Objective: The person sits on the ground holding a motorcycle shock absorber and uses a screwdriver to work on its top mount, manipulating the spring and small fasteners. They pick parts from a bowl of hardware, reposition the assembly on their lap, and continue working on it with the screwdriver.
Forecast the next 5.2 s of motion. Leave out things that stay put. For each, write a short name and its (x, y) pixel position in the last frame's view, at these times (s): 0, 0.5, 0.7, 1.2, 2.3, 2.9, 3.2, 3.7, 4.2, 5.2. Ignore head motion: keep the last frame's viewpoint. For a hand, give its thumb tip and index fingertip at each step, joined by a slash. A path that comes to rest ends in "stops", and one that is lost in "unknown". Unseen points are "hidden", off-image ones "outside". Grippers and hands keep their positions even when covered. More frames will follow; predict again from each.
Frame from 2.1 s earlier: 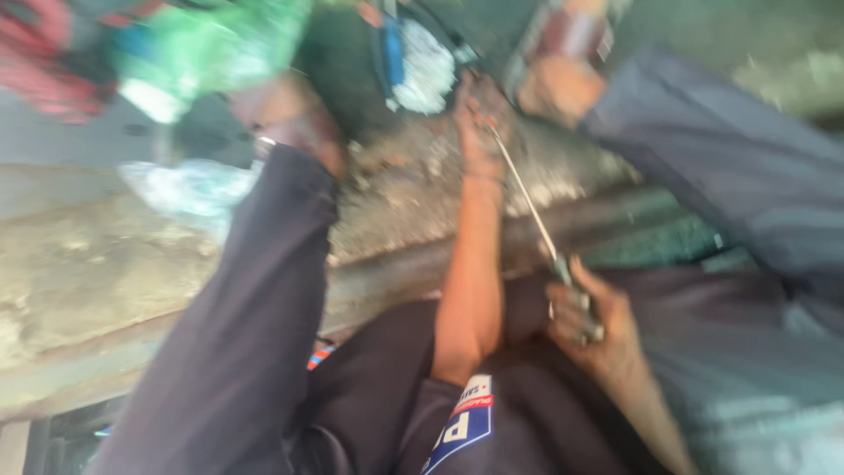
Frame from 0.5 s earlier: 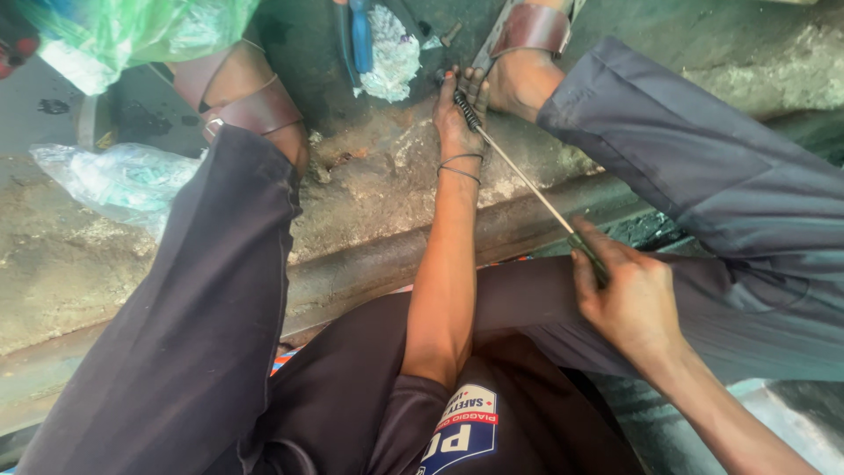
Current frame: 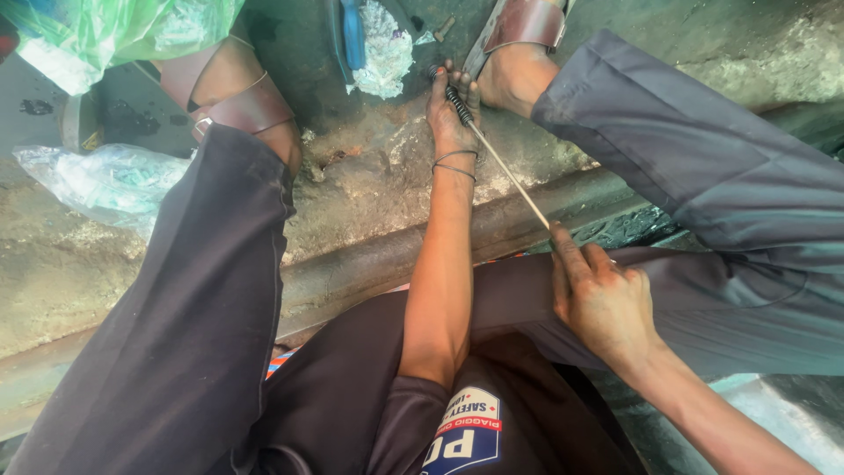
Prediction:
green-handled screwdriver: (533, 208) (530, 206) (531, 206) (528, 206) (525, 198) (541, 195) (549, 189) (536, 208) (511, 226) (531, 202)
right hand: (561, 263)/(558, 224) (557, 262)/(552, 221) (556, 261)/(551, 222) (553, 263)/(547, 224) (560, 273)/(545, 241) (572, 228)/(570, 202) (601, 221)/(586, 206) (581, 243)/(553, 234) (520, 271)/(526, 244) (563, 288)/(543, 235)

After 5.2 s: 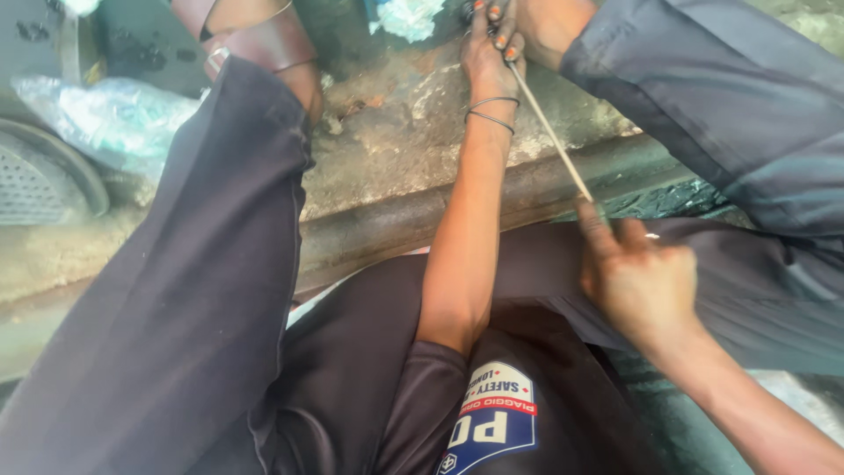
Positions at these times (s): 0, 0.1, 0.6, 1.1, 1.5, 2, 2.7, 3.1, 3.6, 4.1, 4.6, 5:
green-handled screwdriver: (568, 165) (571, 163) (563, 160) (575, 163) (566, 171) (546, 186) (569, 182) (596, 181) (584, 268) (562, 344) (548, 352) (545, 361)
black piston rod with coil spring: (493, 30) (492, 37) (490, 40) (493, 43) (492, 43) (475, 54) (481, 43) outside (487, 245) outside outside outside
left hand: outside/(490, 6) (477, 3)/(490, 7) outside/(478, 16) (484, 8)/(483, 21) (476, 5)/(482, 21) (459, 20)/(471, 12) (470, 8)/(478, 5) outside (408, 284)/(439, 93) unknown
right hand: (593, 260)/(578, 202) (600, 250)/(587, 196) (591, 242)/(579, 195) (601, 211)/(600, 179) (590, 212)/(576, 188) (581, 228)/(549, 214) (599, 243)/(593, 212) (611, 260)/(624, 227) (622, 349)/(625, 304) (575, 391)/(598, 396) (564, 403)/(585, 404) (562, 409)/(584, 415)

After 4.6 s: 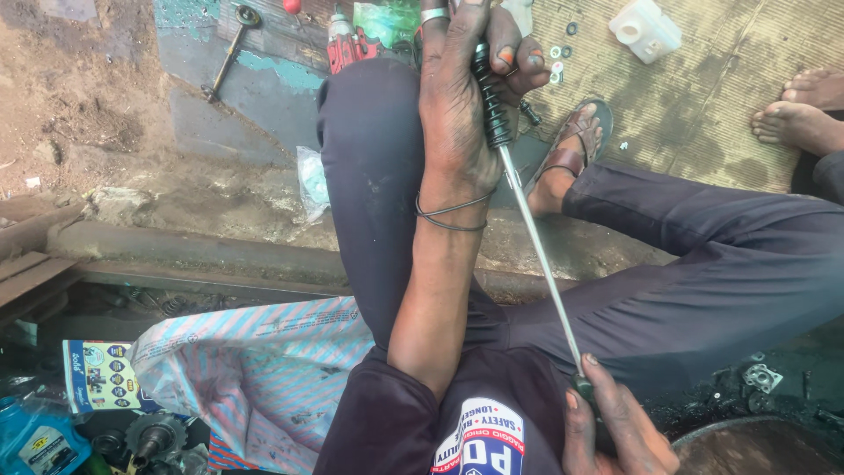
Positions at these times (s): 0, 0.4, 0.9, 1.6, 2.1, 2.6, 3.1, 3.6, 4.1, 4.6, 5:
green-handled screwdriver: (555, 293) (552, 296) (542, 284) (539, 282) (537, 277) (529, 284) (519, 290) (524, 308) (530, 266) (512, 267) (537, 254)
black piston rod with coil spring: (483, 73) (485, 74) (482, 68) (484, 73) (493, 82) (490, 98) (491, 103) (492, 108) (492, 112) (464, 102) (433, 93)
left hand: outside/(488, 6) (468, 3)/(486, 20) outside/(489, 2) (482, 10)/(490, 19) (484, 16)/(492, 35) (475, 23)/(480, 51) (466, 34)/(472, 102) (552, 83)/(529, 142) (481, 56)/(474, 50) (453, 41)/(468, 58) (370, 22)/(410, 14)
right hand: (579, 388)/(595, 357) (576, 389)/(592, 356) (555, 375)/(573, 346) (550, 370)/(567, 344) (542, 362)/(562, 341) (540, 367)/(561, 342) (551, 384)/(524, 348) (516, 340)/(489, 369) (533, 346)/(563, 333) (525, 334)/(527, 318) (561, 309)/(584, 296)

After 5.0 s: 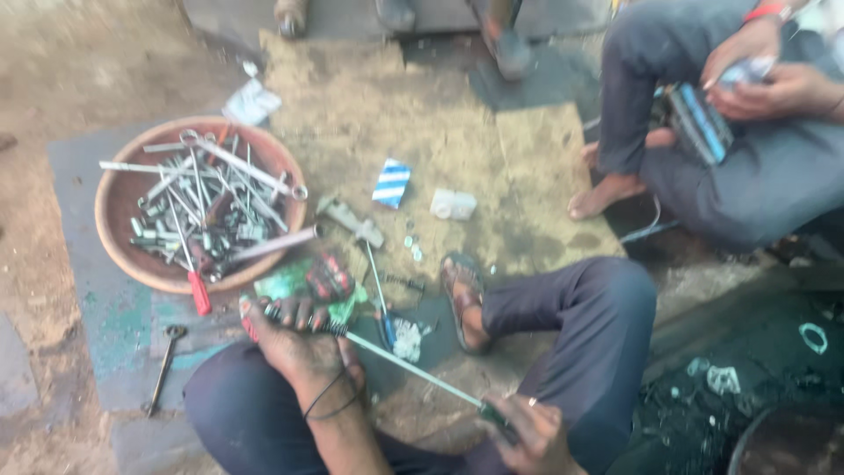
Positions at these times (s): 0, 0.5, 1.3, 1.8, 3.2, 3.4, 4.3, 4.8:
green-handled screwdriver: (438, 384) (389, 256) (390, 252) (403, 288) (394, 266) (386, 257) (402, 238) (402, 234)
black piston rod with coil spring: (301, 319) (195, 186) (215, 217) (243, 208) (252, 193) (233, 187) (250, 200) (240, 181)
left hand: (240, 303)/(265, 286) (108, 162)/(147, 175) (144, 194)/(177, 196) (171, 158)/(196, 182) (189, 162)/(212, 165) (170, 167)/(196, 158) (176, 179)/(212, 181) (178, 160)/(213, 153)
right hand: (483, 417)/(487, 395) (459, 298)/(451, 276) (447, 277)/(437, 248) (459, 301)/(443, 310) (442, 281)/(431, 272) (450, 277)/(437, 268) (435, 248)/(439, 224) (444, 261)/(442, 245)

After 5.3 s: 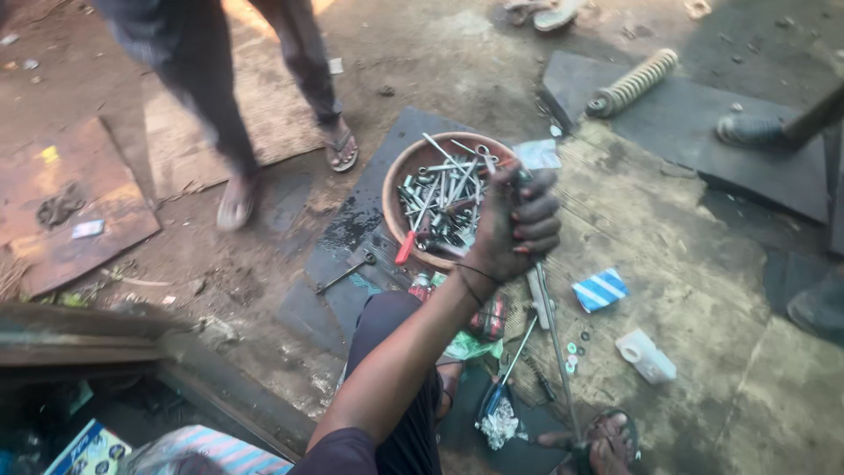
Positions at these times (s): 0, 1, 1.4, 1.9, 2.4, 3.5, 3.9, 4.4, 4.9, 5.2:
green-handled screwdriver: (564, 380) (578, 369) (578, 391) (569, 374) (605, 460) (496, 456) stops
black piston rod with coil spring: (525, 214) (498, 240) (505, 261) (488, 252) (527, 269) (502, 271) (509, 257) (527, 314) (575, 347) (586, 358)
blue-handled screwdriver: (513, 362) (513, 362) (513, 362) (513, 362) (513, 362) (513, 362) (517, 360) (592, 369) (706, 396) (716, 397)
left hand: (509, 155)/(519, 190) (473, 189)/(499, 206) (492, 210)/(498, 231) (473, 198)/(487, 220) (529, 235)/(536, 241) (482, 225)/(501, 230) (492, 226)/(506, 229) (540, 291)/(548, 309) (597, 332)/(616, 327) (607, 347)/(628, 340)
right hand: (578, 410)/(569, 396) (611, 440)/(628, 422) (600, 449)/(609, 431) (604, 443)/(604, 435) outside (570, 399)/(577, 408) (510, 351)/(521, 359) (576, 385)/(578, 389) (679, 395)/(670, 388) (659, 407)/(647, 367)

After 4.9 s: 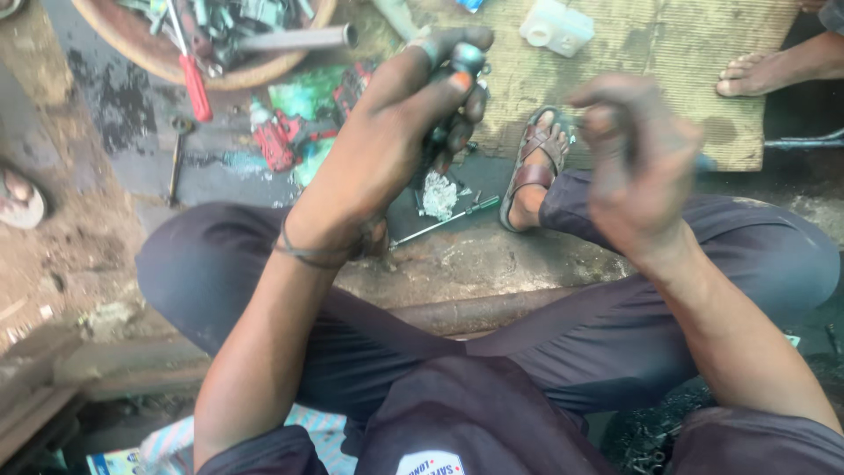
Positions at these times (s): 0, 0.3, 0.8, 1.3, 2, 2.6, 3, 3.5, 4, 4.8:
black piston rod with coil spring: (446, 116) (463, 128) (485, 134) (478, 125) (495, 129) (486, 139) (482, 126) (484, 97) (450, 88) (467, 107)
blue-handled screwdriver: (646, 142) (690, 119) (737, 143) (720, 207) (769, 190) (729, 144) (700, 217) (715, 218) (723, 213) (748, 215)
left hand: (463, 77)/(491, 40) (484, 96)/(514, 56) (499, 111)/(520, 75) (490, 126)/(482, 75) (495, 154)/(484, 88) (493, 161)/(491, 109) (472, 163)/(459, 92) (483, 115)/(484, 58) (477, 71)/(487, 31) (490, 95)/(497, 52)
right hand: (600, 108)/(588, 99) (578, 131)/(549, 92) (561, 131)/(534, 81) (537, 133)/(524, 86) (548, 164)/(537, 117) (545, 165)/(514, 128) (532, 146)/(512, 104) (527, 127)/(533, 105) (584, 101)/(568, 60) (544, 116)/(542, 116)

